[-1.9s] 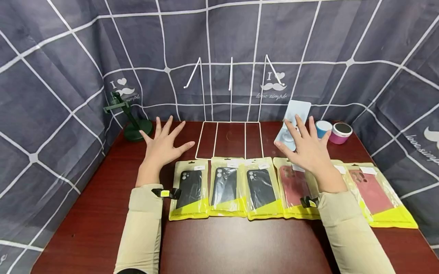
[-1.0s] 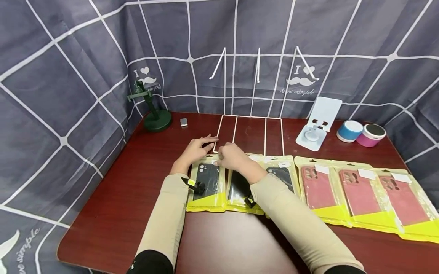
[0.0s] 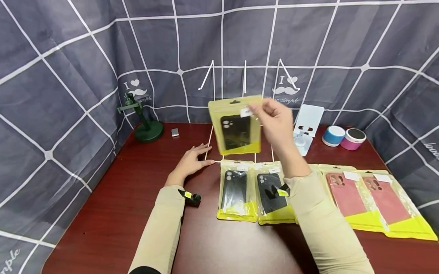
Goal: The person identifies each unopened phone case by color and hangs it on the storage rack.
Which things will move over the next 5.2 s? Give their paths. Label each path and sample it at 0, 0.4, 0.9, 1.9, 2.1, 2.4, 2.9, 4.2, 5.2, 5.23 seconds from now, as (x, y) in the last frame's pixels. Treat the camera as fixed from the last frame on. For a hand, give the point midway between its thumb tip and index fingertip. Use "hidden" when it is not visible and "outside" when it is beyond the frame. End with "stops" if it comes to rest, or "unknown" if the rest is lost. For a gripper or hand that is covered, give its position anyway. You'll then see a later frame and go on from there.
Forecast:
black phone case in yellow packet: (237, 127) (253, 116) (249, 98) stops
black phone case in yellow packet: (237, 190) (237, 190) (237, 190) (237, 190) (237, 190) (237, 190) (236, 190) (237, 176) (242, 134) (242, 134)
right hand: (251, 108) (262, 93) (260, 80) (256, 144) (252, 153) (248, 162) (251, 167) (254, 150) (262, 109) (262, 108)

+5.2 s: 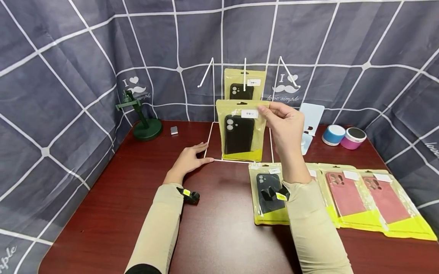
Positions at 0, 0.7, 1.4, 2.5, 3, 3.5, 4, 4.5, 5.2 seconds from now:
black phone case in yellow packet: (241, 132) (239, 118) (241, 110) (244, 102) (248, 104) stops
right hand: (262, 106) (262, 93) (263, 85) (268, 86) (273, 98) (276, 149) (276, 169) (278, 171) (281, 170)

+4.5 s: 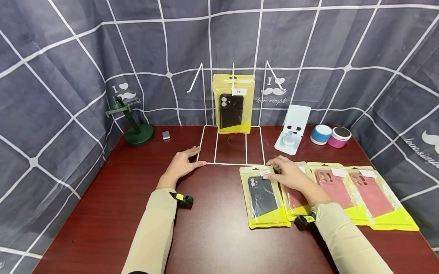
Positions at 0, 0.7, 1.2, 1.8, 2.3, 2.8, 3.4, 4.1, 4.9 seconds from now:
black phone case in yellow packet: (263, 196) (263, 195) (262, 192) (259, 180) (247, 142) (234, 123) (234, 121) (233, 115) (233, 113)
right hand: (268, 171) (271, 170) (271, 164) (276, 150) (266, 126) (252, 101) (247, 95) (252, 92) (267, 108)

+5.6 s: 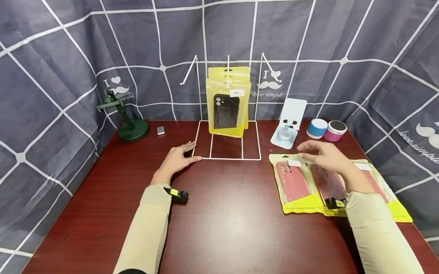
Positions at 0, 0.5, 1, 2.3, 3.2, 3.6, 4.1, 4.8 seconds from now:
pink phone case in yellow packet: (295, 183) (295, 183) (297, 184) (292, 170) (289, 146) (280, 127) (279, 113) (271, 104)
right hand: (300, 152) (298, 158) (300, 158) (304, 140) (309, 119) (304, 98) (303, 83) (294, 78)

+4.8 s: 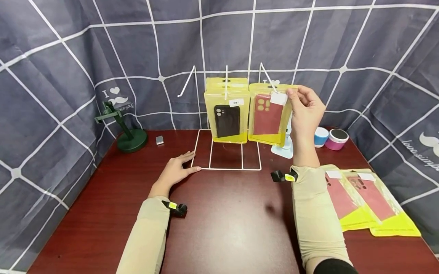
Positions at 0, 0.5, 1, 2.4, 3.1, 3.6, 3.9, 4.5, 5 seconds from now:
pink phone case in yellow packet: (341, 199) (341, 199) (341, 199) (335, 197) (331, 187) (326, 158) (311, 143) (283, 125) (274, 116)
right hand: (293, 88) (292, 85) (293, 85) (338, 180) (335, 165) (337, 144) (327, 124) (299, 106) (290, 100)

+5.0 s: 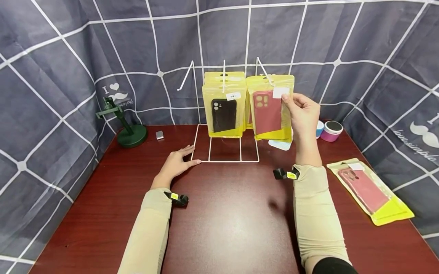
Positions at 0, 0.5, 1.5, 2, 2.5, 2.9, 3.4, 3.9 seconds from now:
pink phone case in yellow packet: (270, 109) (267, 103) stops
pink phone case in yellow packet: (368, 190) (368, 190) (368, 190) (372, 191) (362, 176) (362, 138) (287, 121) (274, 114)
right hand: (286, 94) (283, 90) (346, 152) (362, 179) (354, 156) (340, 127) (293, 105) (282, 103)

